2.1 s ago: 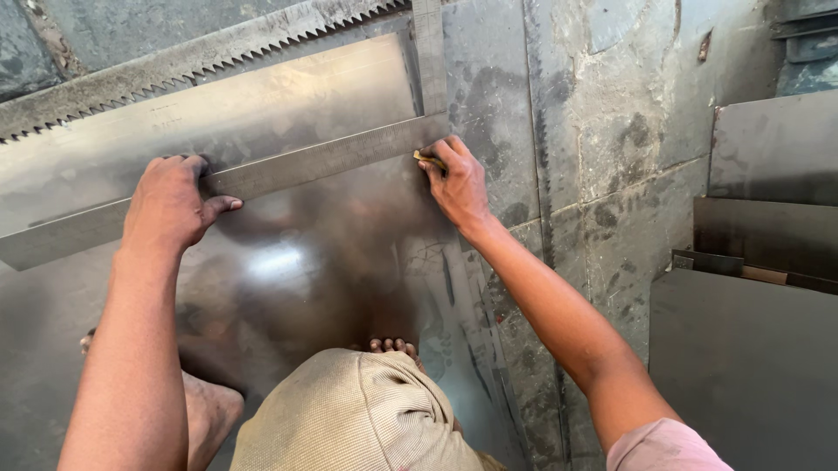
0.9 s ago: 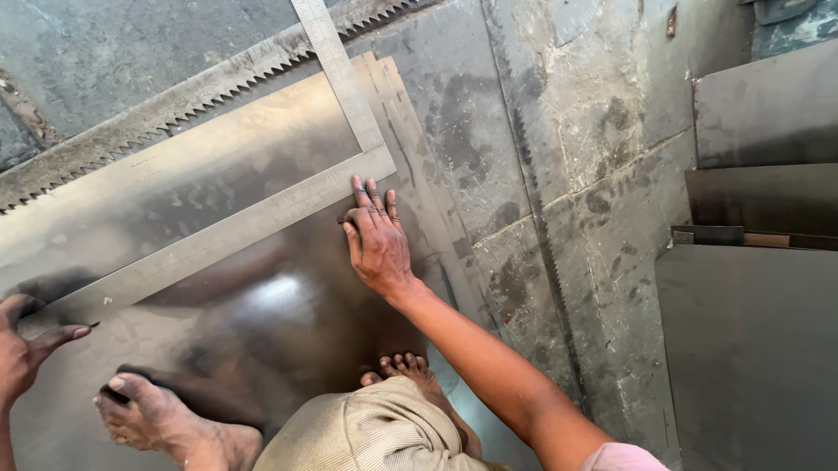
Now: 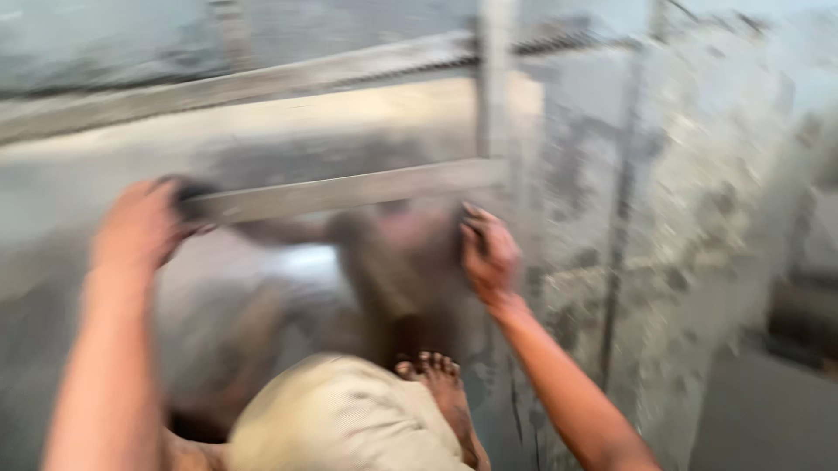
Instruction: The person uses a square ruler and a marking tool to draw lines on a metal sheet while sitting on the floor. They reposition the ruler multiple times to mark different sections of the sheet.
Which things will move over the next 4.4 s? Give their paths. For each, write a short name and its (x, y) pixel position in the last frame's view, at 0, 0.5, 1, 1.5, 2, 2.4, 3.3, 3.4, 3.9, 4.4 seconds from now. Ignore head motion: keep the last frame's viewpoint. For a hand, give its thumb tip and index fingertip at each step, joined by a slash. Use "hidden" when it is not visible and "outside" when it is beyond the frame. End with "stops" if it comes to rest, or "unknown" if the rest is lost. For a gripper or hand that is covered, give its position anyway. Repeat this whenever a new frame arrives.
L-shaped steel square ruler: (380, 187) (382, 178) (367, 177) (359, 180) (363, 181) (366, 180) outside outside outside outside
small yellowish marking tool: (361, 240) (261, 271) (138, 248) (132, 238) (131, 234) (281, 289) (90, 280) (98, 283) (86, 297) (130, 285)
left hand: (206, 228)/(183, 187) (203, 164)/(208, 166) (212, 159)/(213, 153) (220, 163)/(215, 153) (221, 170)/(213, 160) (216, 160)/(221, 155) outside outside outside outside
right hand: (469, 229)/(472, 226) (276, 279)/(268, 274) (148, 249)/(136, 241) (141, 241)/(134, 235) (149, 255)/(148, 252) (278, 296)/(287, 284) (80, 285)/(114, 232) (86, 285)/(121, 235) (81, 297)/(100, 249) (114, 284)/(145, 239)

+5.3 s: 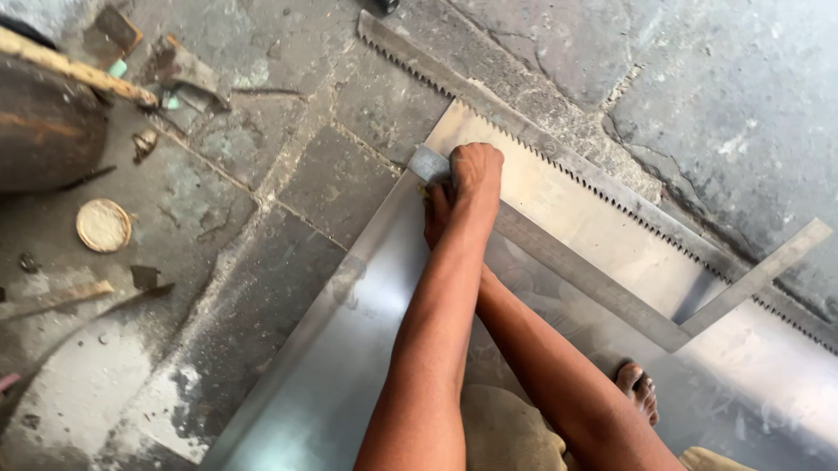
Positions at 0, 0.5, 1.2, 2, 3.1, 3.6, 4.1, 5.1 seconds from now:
L-shaped steel square ruler: (576, 272) (576, 270) (574, 269) (569, 266) hidden (461, 249) (494, 218) (472, 231)
small yellowish marking tool: (426, 191) (425, 192) (414, 235) (404, 278) hidden hidden hidden hidden
long toothed saw blade: (642, 212) (642, 212) (642, 212) (642, 212) (709, 197) (818, 151) stops
right hand: (426, 197)/(426, 181) (421, 189)/(420, 173) (414, 259)/(402, 251) (428, 259)/(409, 248) (678, 193)/(691, 187) (588, 165)/(578, 158) (478, 308)/(475, 303) (702, 369)/(687, 379)

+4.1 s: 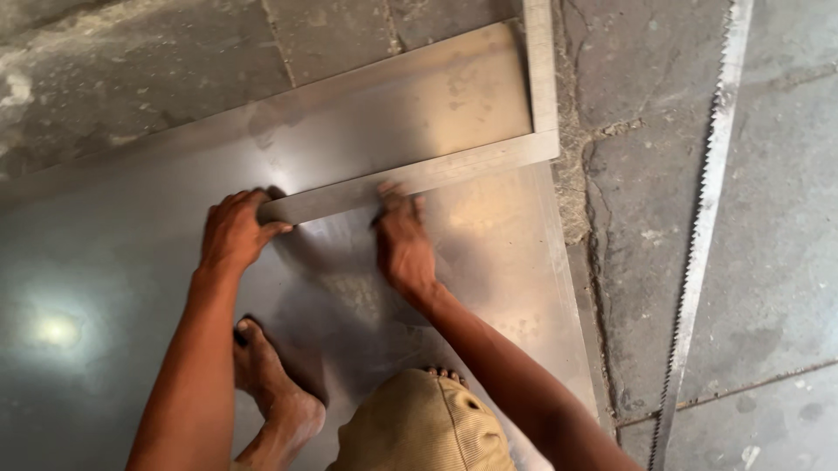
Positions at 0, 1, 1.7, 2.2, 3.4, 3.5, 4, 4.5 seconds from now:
L-shaped steel square ruler: (439, 173) (412, 175) (412, 176) (412, 177) (408, 179) (408, 179) (416, 178) (417, 178)
small yellowish marking tool: hidden hidden (532, 224) (531, 176) (529, 177) (529, 176) (518, 230) (511, 178)
left hand: (292, 230)/(266, 200) (271, 234)/(244, 209) (272, 234)/(244, 213) (276, 233)/(247, 211) (272, 235)/(250, 210) stops
right hand: (372, 236)/(372, 230) (514, 377)/(498, 380) (531, 230)/(525, 217) (527, 178)/(526, 172) (526, 179)/(528, 174) (525, 178)/(527, 174) (518, 216)/(517, 216) (508, 183)/(510, 175)

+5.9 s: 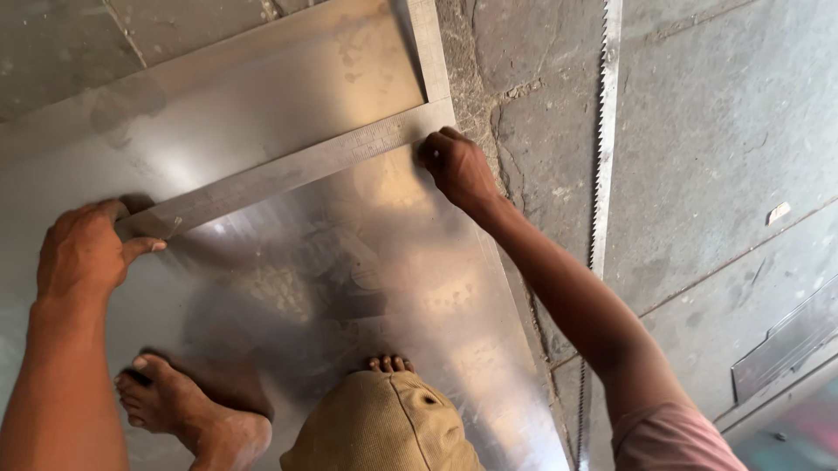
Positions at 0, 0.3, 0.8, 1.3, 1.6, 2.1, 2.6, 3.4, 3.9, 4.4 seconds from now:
L-shaped steel square ruler: (325, 157) (324, 157) (326, 154) (326, 156) (325, 155) (328, 156) (331, 154) (331, 153) (302, 157) (305, 146)
small yellowish marking tool: (431, 154) (422, 151) (423, 223) (436, 190) (396, 160) (395, 155) (414, 158) hidden hidden hidden
left hand: (163, 244)/(130, 213) (163, 247)/(123, 216) (161, 243)/(122, 215) (157, 245)/(126, 221) (158, 244)/(125, 215) (160, 246)/(130, 218) (164, 241)/(130, 205) (162, 245)/(137, 207) (151, 182)/(123, 147) (53, 171)/outside
right hand: (429, 165)/(429, 168) (418, 153)/(420, 149) (421, 218)/(427, 221) (431, 190)/(430, 182) (401, 167)/(397, 158) (394, 156)/(397, 154) (407, 174)/(409, 177) (394, 215)/(402, 198) (405, 146)/(429, 119) (387, 139)/(397, 128)

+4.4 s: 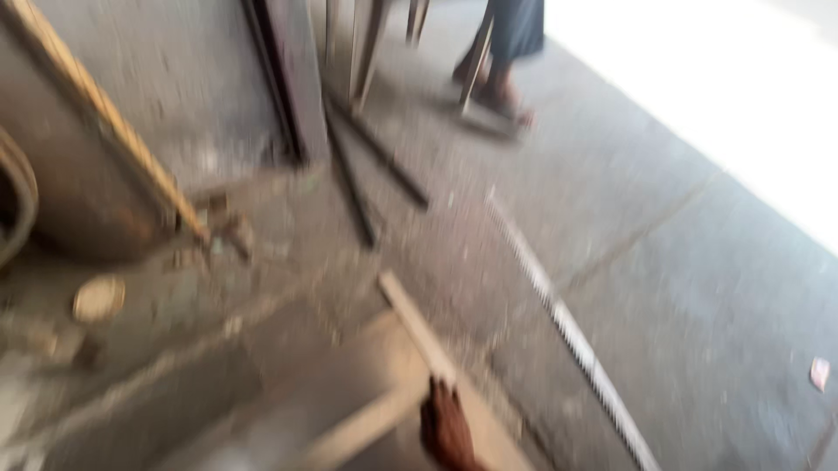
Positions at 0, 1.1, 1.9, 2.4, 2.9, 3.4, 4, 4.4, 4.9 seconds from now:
L-shaped steel square ruler: (360, 429) outside outside (324, 470) outside outside (335, 464) outside outside
right hand: (421, 408)/(428, 397) (385, 456)/(388, 448) (394, 446)/(393, 433) (395, 438)/(397, 431) (394, 442)/(395, 428) (380, 452)/(384, 447) (365, 459)/(362, 450) outside outside

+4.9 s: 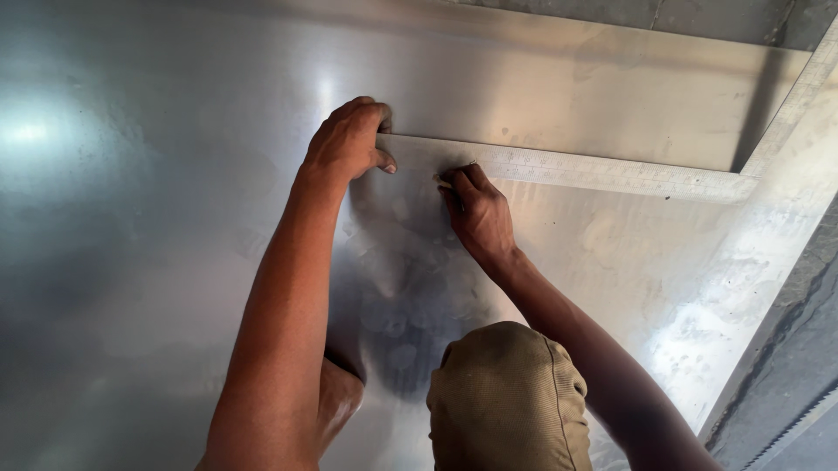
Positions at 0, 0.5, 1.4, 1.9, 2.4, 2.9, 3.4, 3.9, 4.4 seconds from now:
small yellowish marking tool: (444, 183) (430, 181) (427, 177) (429, 180) (431, 183) hidden hidden hidden hidden
right hand: (444, 189)/(448, 181) (429, 188)/(433, 177) (430, 185)/(434, 178) (440, 201)/(453, 203) (432, 186)/(435, 176) (431, 229)/(430, 224) (440, 221)/(447, 223) (438, 224)/(447, 226) (430, 230)/(439, 231)

